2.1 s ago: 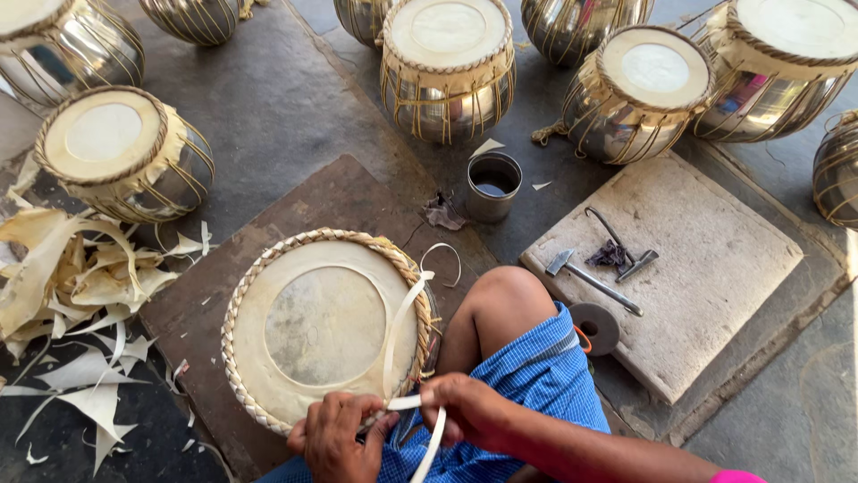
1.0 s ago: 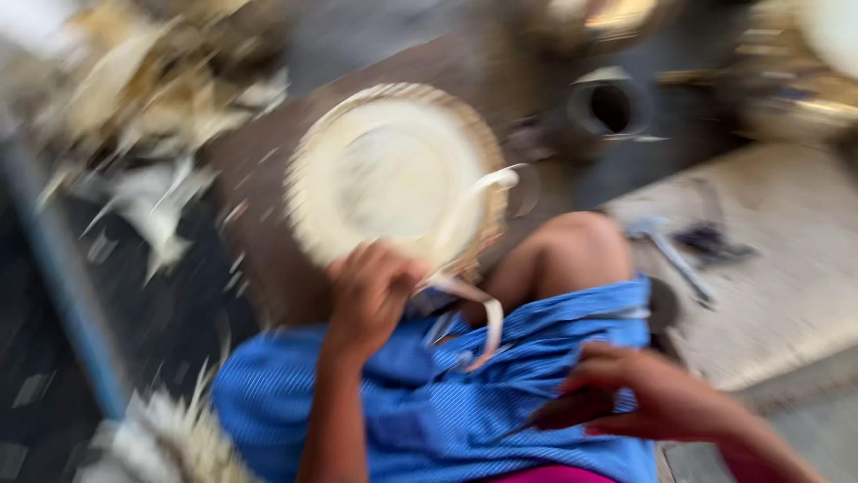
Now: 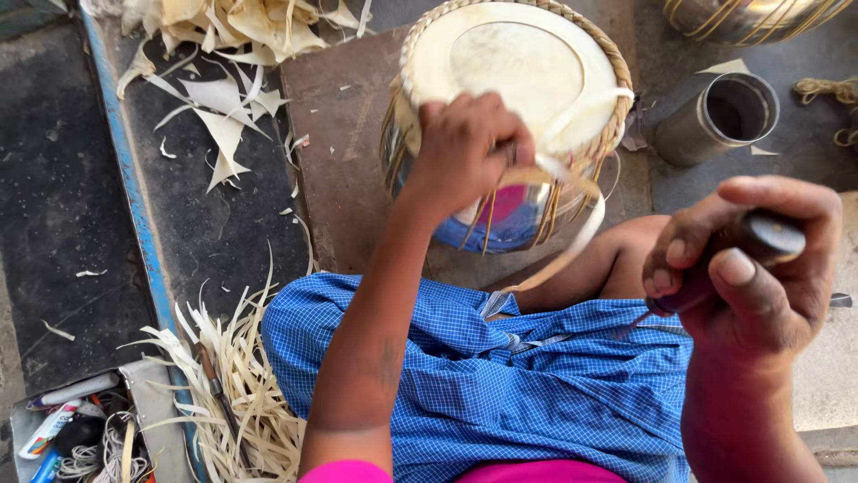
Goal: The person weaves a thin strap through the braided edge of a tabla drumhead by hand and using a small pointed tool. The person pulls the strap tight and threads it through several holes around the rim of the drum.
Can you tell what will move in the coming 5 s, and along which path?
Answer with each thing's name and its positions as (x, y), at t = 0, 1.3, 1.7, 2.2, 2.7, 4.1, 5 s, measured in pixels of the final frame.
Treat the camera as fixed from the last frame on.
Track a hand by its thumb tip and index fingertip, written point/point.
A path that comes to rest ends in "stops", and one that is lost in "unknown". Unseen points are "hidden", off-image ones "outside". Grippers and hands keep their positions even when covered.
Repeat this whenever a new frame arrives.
steel tabla drum with braided hide head: (507, 118) (514, 119) (488, 152) (486, 157) (484, 156) (483, 157) (477, 160)
wooden-handled awl: (711, 272) (728, 311) (737, 242) (662, 174) (605, 139) (605, 146) (549, 133)
thin cream hide strap: (587, 228) (552, 191) (555, 305) (569, 306) (556, 286) (564, 281) (568, 286)
left hand: (527, 154)/(521, 158) (521, 130)/(515, 110) (504, 275)/(493, 261) (536, 288)/(508, 268) (526, 274)/(504, 265) stops
right hand: (735, 259)/(738, 214) (746, 283)/(742, 249) (800, 230)/(769, 197) (716, 124)/(707, 105) (658, 85)/(658, 71) (660, 68)/(651, 71) (564, 32)/(543, 48)

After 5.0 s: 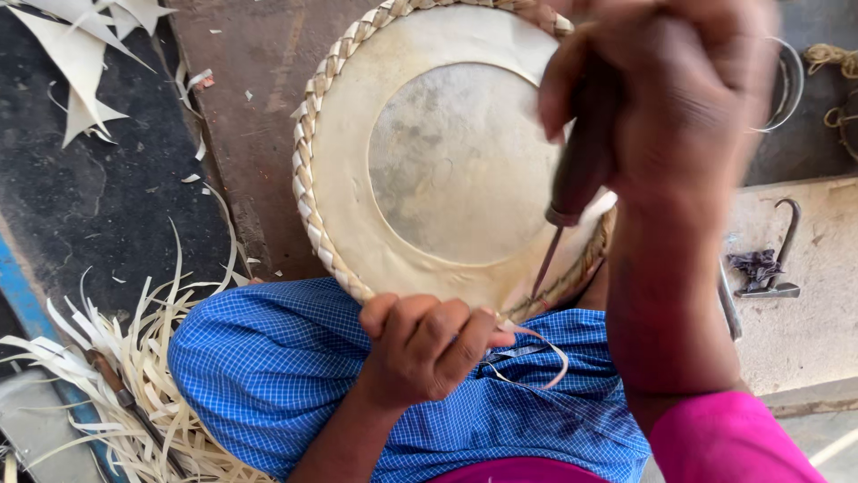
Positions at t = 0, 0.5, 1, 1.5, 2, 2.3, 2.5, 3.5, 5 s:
steel tabla drum with braided hide head: (456, 164) (461, 161) (459, 164) (466, 166) (470, 181) (466, 182) (465, 184) (457, 179) (441, 165)
wooden-handled awl: (576, 174) (685, 239) (566, 164) (656, 316) (768, 338) (646, 384) (639, 394) (583, 399) (564, 390)
thin cream hide strap: (563, 360) (561, 344) (571, 355) (570, 360) (572, 385) (448, 216) (417, 430) (573, 402) (586, 361)
left hand: (516, 332)/(488, 314) (515, 327)/(488, 309) (518, 331)/(490, 311) (517, 328)/(489, 309) (519, 328)/(498, 315) (507, 316)/(493, 309) (501, 316)/(489, 303) (531, 317)/(492, 307) (529, 307)/(497, 292)
right hand: (631, 2)/(590, 27) (806, 127)/(748, 152) (603, 30)/(581, 70) (761, 298)/(755, 297) (845, 363)/(800, 315) (679, 425)/(649, 354) (648, 422)/(647, 361) (562, 400)/(577, 357) (555, 395)/(553, 337)

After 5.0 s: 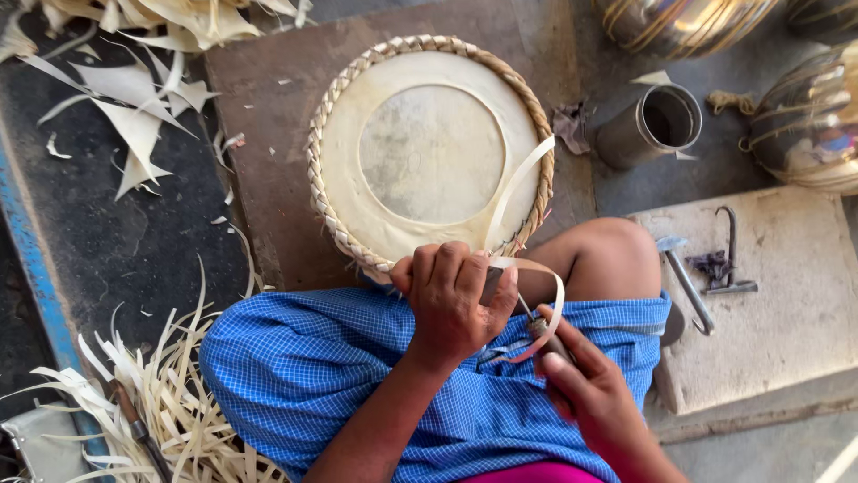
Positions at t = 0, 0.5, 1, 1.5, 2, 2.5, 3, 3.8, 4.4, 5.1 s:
steel tabla drum with braided hide head: (432, 158) (446, 165) (454, 174) (467, 172) (414, 182) (441, 193) (441, 193) (441, 193) (441, 171) (431, 171)
wooden-handled awl: (547, 341) (530, 344) (532, 401) (532, 401) (532, 401) (532, 401) (532, 401) (532, 401) (509, 352) (499, 343)
thin cream hide strap: (558, 295) (570, 311) (546, 343) (566, 294) (521, 300) (577, 342) (577, 342) (558, 330) (547, 323) (537, 318)
thin cream hide strap: (513, 181) (513, 181) (552, 202) (577, 216) (596, 226) (450, 321) (480, 332) (443, 300) (414, 238) (412, 223)
left hand: (510, 272)/(483, 263) (504, 245)/(488, 230) (520, 268)/(532, 255) (541, 237)/(553, 222) (453, 231)/(454, 216) (401, 278)/(415, 267) (544, 388)/(529, 384) (524, 331)/(515, 324) (460, 263)/(450, 255) (464, 262)/(451, 260)
right hand: (543, 360)/(535, 313) (546, 339)/(505, 312) (555, 244)/(569, 237) (550, 234)/(565, 238) (634, 248)/(649, 258) (544, 383)/(522, 379) (532, 361)/(519, 364) (537, 321)/(527, 329) (484, 345)/(479, 309) (477, 341)/(476, 307)

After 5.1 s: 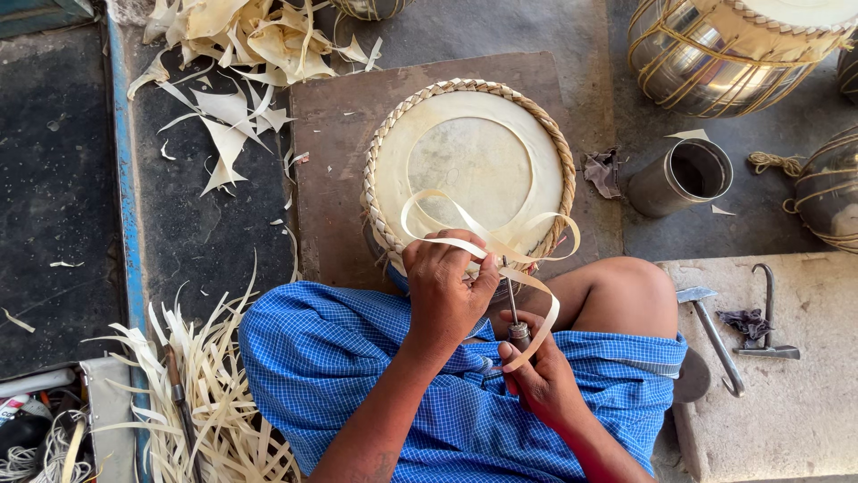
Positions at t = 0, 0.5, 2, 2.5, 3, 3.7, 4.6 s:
steel tabla drum with braided hide head: (468, 181) (470, 182) (475, 198) (469, 200) (474, 205) (469, 205) (454, 223)
wooden-handled awl: (521, 343) (519, 341) (546, 455) stops
thin cream hide strap: (552, 309) (553, 308) (520, 352) (497, 356) (499, 356) (498, 356) (505, 351)
thin cream hide strap: (449, 221) (441, 224) (530, 311) (536, 366) (519, 324) (532, 369) (550, 416)
left hand: (491, 258)/(480, 255) (492, 260)/(482, 263) (489, 296)/(482, 297) (483, 305)/(484, 294) (487, 304)/(481, 298) (487, 302)/(474, 304) (497, 362)/(485, 309)
right hand: (502, 344)/(504, 318) (500, 343)/(502, 318) (531, 344)/(536, 347) (569, 419)/(572, 423) (529, 347)/(513, 345) (552, 365)/(538, 358) (485, 348)/(482, 356)

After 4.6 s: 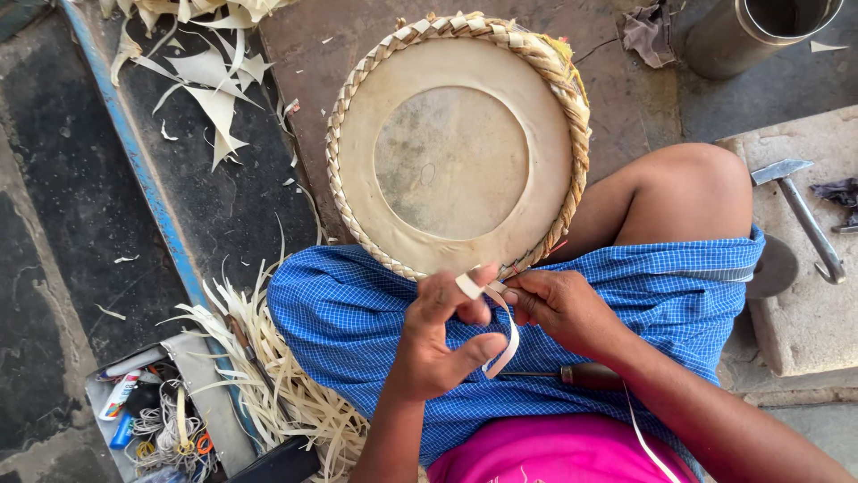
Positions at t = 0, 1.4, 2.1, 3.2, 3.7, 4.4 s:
steel tabla drum with braided hide head: (456, 154) (457, 139) (458, 134) (453, 167) (439, 140) (424, 133)
wooden-handled awl: (587, 376) (587, 376) (587, 376) (557, 406) (617, 285) (598, 235)
thin cream hide strap: (511, 338) (514, 320) (520, 318) (380, 49) (340, 68) (345, 52)
thin cream hide strap: (590, 356) (610, 317) (583, 313) (495, 38) stops
left hand: (507, 342)/(492, 277) (488, 267)/(475, 244) (484, 264)/(479, 258) (486, 164)/(456, 171) (473, 161)/(451, 145) (492, 163)/(447, 111)
right hand: (510, 295)/(509, 300) (524, 288)/(532, 304) (551, 286)/(544, 303) (574, 409)/(584, 397) (625, 322)/(610, 261) (595, 268)/(589, 199)

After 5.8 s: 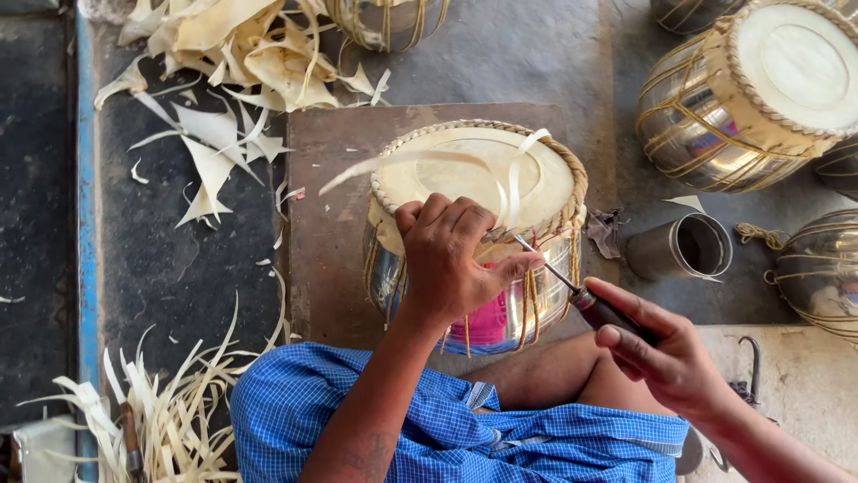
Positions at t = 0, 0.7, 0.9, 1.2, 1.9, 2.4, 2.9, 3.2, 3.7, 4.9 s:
steel tabla drum with braided hide head: (476, 231) (473, 228) (482, 232) (500, 247) (515, 273) (524, 275) (524, 267) (510, 272) (496, 265) (504, 263)
wooden-handled awl: (603, 314) (553, 316) (538, 316) (521, 330) (528, 399) stops
thin cream hide strap: (416, 156) (406, 151) (420, 173) (422, 277) (564, 402) (523, 332) (519, 346) (504, 334) (484, 316) (509, 328)
left hand: (544, 262)/(490, 231) (533, 242)/(489, 224) (539, 252)/(501, 240) (542, 302)/(523, 301) (525, 349)/(529, 343) (546, 383)/(537, 356) (556, 375)/(564, 361) (525, 361)/(534, 352) (513, 337)/(508, 333) (540, 357)/(526, 332)
right hand: (598, 330)/(584, 273) (541, 335)/(556, 282) (550, 344)/(528, 272) (522, 375)/(544, 317) (615, 450)/(589, 442) (555, 367)/(554, 354) (563, 374)/(587, 318) (559, 362)/(574, 318) (559, 357)/(558, 327) (542, 354)/(555, 340)

